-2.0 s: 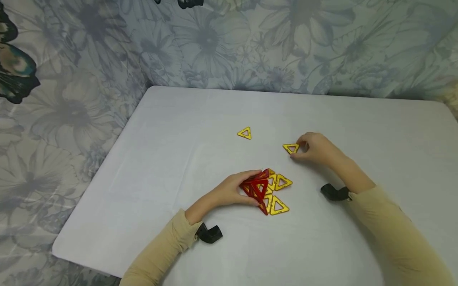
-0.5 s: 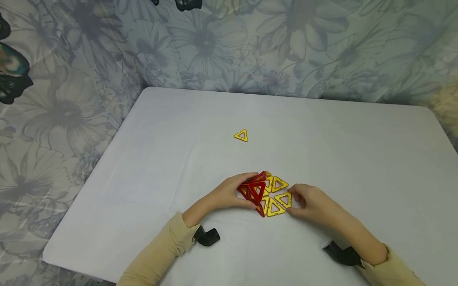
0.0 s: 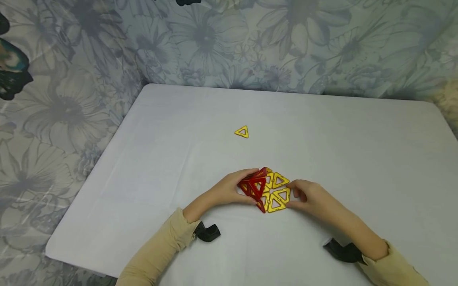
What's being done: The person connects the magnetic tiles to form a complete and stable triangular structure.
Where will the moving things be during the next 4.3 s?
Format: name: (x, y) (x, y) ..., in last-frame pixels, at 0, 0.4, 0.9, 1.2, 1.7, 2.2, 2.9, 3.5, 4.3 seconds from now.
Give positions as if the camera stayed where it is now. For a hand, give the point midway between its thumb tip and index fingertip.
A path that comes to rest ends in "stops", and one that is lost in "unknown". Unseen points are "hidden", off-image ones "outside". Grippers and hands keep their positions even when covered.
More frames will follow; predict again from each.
yellow triangular magnetic tile: (283, 195) (283, 195) (283, 195) (284, 194) (283, 193) (279, 190) (273, 186) hidden hidden
right hand: (292, 198) (292, 201) (293, 194) (295, 190) (292, 185) (288, 180) (279, 178) stops

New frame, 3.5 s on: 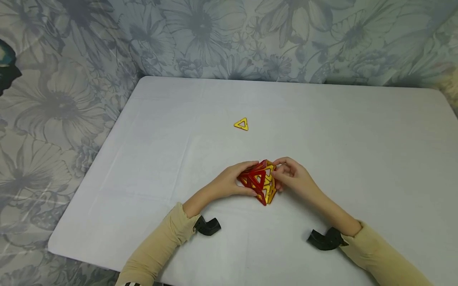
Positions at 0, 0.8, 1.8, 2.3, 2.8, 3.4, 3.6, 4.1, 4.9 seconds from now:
right hand: (279, 170) (277, 169) (274, 169) (274, 170) (274, 170) (275, 168) (278, 163) (275, 150) (250, 127)

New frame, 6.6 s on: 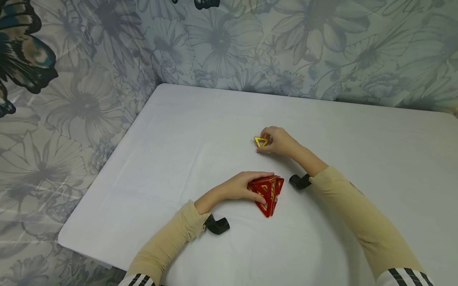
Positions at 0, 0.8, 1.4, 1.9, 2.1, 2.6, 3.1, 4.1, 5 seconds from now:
yellow triangular magnetic tile: (261, 142) (282, 152) (293, 172) (283, 181) (280, 182) (277, 183) (276, 183) hidden hidden
right hand: (266, 145) (283, 156) (293, 177) (282, 183) (282, 185) (282, 186) (282, 187) (278, 188) (283, 184)

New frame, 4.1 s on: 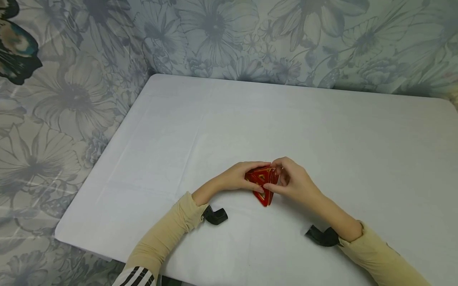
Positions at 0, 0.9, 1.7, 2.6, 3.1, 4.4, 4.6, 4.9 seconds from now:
red and yellow magnetic tile structure: (263, 183) (269, 181) (272, 179) (274, 180) stops
left hand: (274, 177) (273, 175) (275, 176) (278, 177) (280, 181) (290, 169) stops
right hand: (275, 179) (281, 174) (281, 174) (290, 181) (287, 183) (292, 175) (295, 172) (293, 171)

